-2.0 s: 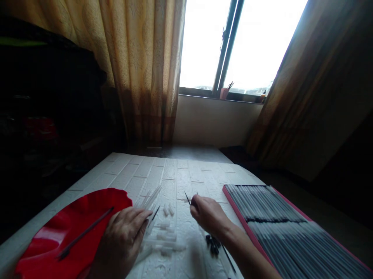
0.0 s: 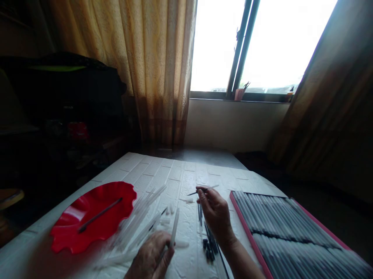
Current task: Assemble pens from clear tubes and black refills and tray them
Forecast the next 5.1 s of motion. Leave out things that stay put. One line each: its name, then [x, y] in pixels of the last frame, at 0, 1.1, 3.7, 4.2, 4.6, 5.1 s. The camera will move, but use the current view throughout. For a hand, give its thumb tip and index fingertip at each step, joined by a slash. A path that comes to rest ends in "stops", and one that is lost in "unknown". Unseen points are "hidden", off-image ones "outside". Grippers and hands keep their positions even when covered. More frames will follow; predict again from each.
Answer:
clear pen tube: [174, 230] [174, 213] hidden hidden hidden [173, 240]
black pen refill: [202, 191] [178, 186] hidden hidden hidden hidden
small black end plug: hidden hidden hidden [198, 234] [191, 231] [187, 233]
left hand: [171, 249]/[175, 250] [175, 225]/[177, 224] unknown
right hand: [199, 191]/[194, 190] [176, 187]/[171, 188] [215, 247]/[221, 253] [202, 237]/[197, 237] [189, 229]/[192, 230] [188, 234]/[188, 236]

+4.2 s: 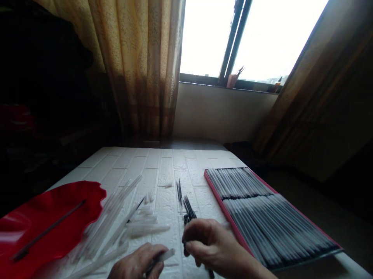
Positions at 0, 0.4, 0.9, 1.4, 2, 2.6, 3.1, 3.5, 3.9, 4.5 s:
clear pen tube: hidden hidden [154, 258] [155, 258] [160, 262] [159, 259] [162, 262] [162, 255] [165, 257] [163, 243]
small black end plug: [185, 245] [177, 244] [172, 247] [173, 244] [176, 250] [177, 248] [176, 255] [174, 247] [176, 249] [175, 237]
right hand: [190, 249]/[184, 250] [174, 243]/[178, 240] [173, 248]/[174, 249] [177, 245]/[174, 252] [178, 247]/[179, 258] [178, 250]/[174, 250] [175, 247]/[185, 267] [176, 249]/[174, 250] [177, 244]/[179, 256] [176, 236]/[176, 240]

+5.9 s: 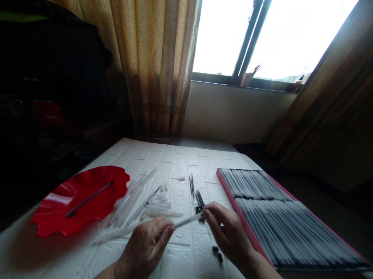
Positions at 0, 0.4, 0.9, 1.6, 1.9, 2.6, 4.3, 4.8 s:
clear pen tube: [183, 222] [183, 221] [179, 220] [181, 220] [180, 220] [173, 216] hidden hidden
clear pen cap: [236, 222] [236, 222] [236, 222] [236, 222] [236, 222] [236, 222] [193, 220] [195, 213]
left hand: [173, 229]/[176, 235] [173, 228]/[173, 229] [173, 226]/[171, 223] [173, 227]/[173, 222] [172, 225]/[173, 221] [167, 213]/[166, 212] unknown
right hand: [204, 212]/[203, 222] [205, 210]/[204, 218] [204, 209]/[201, 218] [204, 213]/[205, 228] [203, 212]/[206, 228] [199, 221]/[200, 234] [192, 214]/[193, 213] [196, 206]/[197, 211]

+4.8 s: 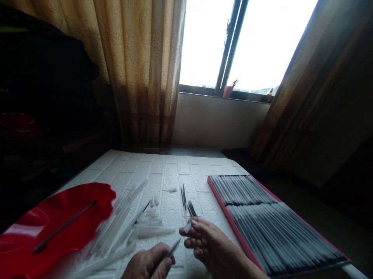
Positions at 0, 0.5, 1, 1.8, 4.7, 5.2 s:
clear pen tube: hidden [167, 251] [172, 254] [173, 257] hidden hidden
clear pen cap: [187, 228] [184, 236] [185, 239] [181, 247] hidden hidden
right hand: [188, 220]/[189, 225] [182, 243]/[182, 229] [187, 241]/[185, 238] [185, 239]/[184, 252] [223, 184]/[224, 181] [222, 185]/[223, 181]

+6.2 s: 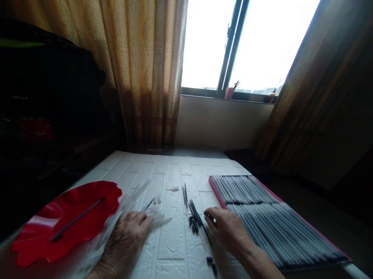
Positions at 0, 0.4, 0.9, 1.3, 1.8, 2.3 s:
clear pen tube: [159, 222] [162, 216] [165, 243] [170, 250] [169, 246] [166, 245]
left hand: [142, 226]/[152, 221] [150, 230]/[163, 219] [164, 248]/[168, 237] [165, 255]/[169, 248] [165, 248]/[168, 245] [163, 252]/[169, 245]
right hand: [208, 216]/[205, 218] [209, 229]/[205, 224] [212, 232]/[201, 220] [202, 218]/[196, 218] [201, 224]/[190, 235] [199, 236]/[194, 233]

